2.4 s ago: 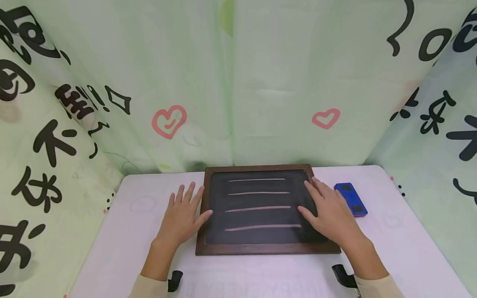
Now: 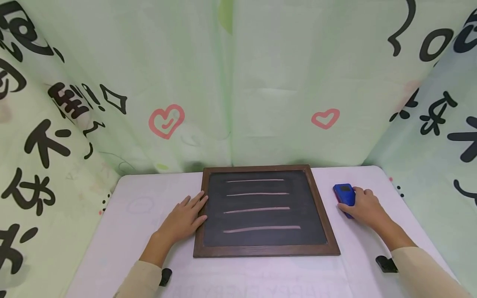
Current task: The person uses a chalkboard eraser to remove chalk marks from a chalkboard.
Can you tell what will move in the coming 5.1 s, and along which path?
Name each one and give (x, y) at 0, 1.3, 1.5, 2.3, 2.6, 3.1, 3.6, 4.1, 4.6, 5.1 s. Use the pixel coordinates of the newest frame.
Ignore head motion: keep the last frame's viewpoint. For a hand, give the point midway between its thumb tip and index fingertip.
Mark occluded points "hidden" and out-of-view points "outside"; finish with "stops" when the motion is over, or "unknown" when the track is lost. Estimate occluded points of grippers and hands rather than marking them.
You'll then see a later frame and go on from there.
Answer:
blue chalkboard eraser: (347, 199) (348, 199) (349, 197) (333, 182) (326, 179) (315, 177) (305, 175) (300, 176) (295, 176) (289, 176)
right hand: (352, 198) (354, 198) (354, 196) (340, 182) (332, 179) (321, 176) (312, 175) (308, 174) (303, 175) (296, 174)

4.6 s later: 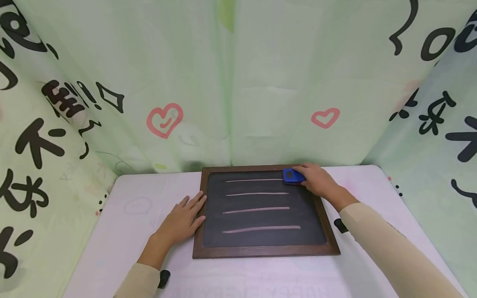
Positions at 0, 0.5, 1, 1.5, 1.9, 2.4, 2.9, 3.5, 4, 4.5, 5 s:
blue chalkboard eraser: (295, 175) (289, 176) (285, 176) (277, 176) (266, 177) (252, 177) (235, 178) (218, 181) (222, 180) (237, 178) (261, 176)
right hand: (302, 174) (296, 174) (292, 175) (282, 175) (273, 176) (258, 177) (242, 177) (226, 180) (231, 179) (245, 177) (268, 176)

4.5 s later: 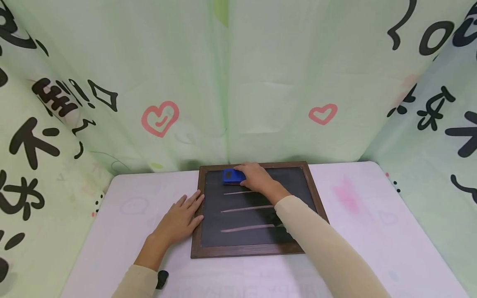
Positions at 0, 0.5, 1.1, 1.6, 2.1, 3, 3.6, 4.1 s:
blue chalkboard eraser: (235, 176) (259, 174) (284, 174) (287, 174) (286, 174) (259, 175) (234, 177) (218, 175)
right hand: (243, 175) (266, 173) (290, 172) (293, 173) (292, 173) (265, 174) (242, 176) (227, 175)

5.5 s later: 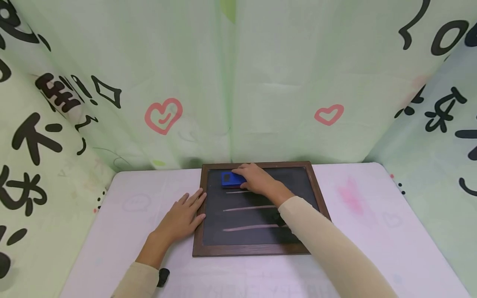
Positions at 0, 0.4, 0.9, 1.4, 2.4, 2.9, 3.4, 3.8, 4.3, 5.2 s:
blue chalkboard eraser: (234, 179) (255, 176) (278, 174) (290, 174) (292, 181) (293, 188) (288, 189) (281, 189) (262, 188) (221, 190)
right hand: (242, 178) (262, 175) (285, 172) (297, 172) (299, 181) (299, 187) (295, 188) (287, 187) (268, 187) (229, 188)

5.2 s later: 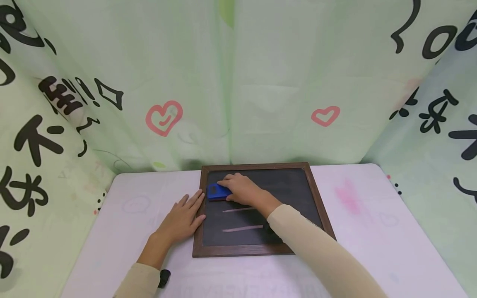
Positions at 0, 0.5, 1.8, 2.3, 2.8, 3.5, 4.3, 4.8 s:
blue chalkboard eraser: (221, 191) (218, 194) (269, 191) (293, 190) (290, 190) (257, 191) (220, 187) (218, 189)
right hand: (229, 190) (227, 191) (276, 189) (300, 188) (295, 189) (264, 190) (229, 186) (227, 188)

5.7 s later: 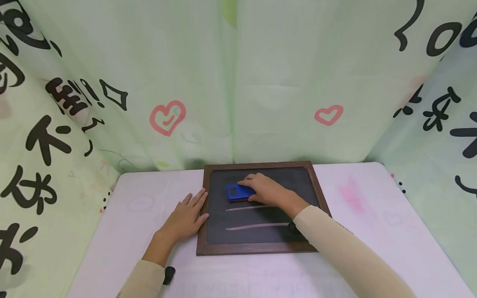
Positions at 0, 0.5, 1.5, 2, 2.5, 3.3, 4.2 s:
blue chalkboard eraser: (241, 193) (264, 192) (297, 190) (298, 200) (294, 203) (256, 204) (221, 205)
right hand: (249, 191) (271, 190) (302, 190) (304, 200) (299, 202) (263, 203) (229, 204)

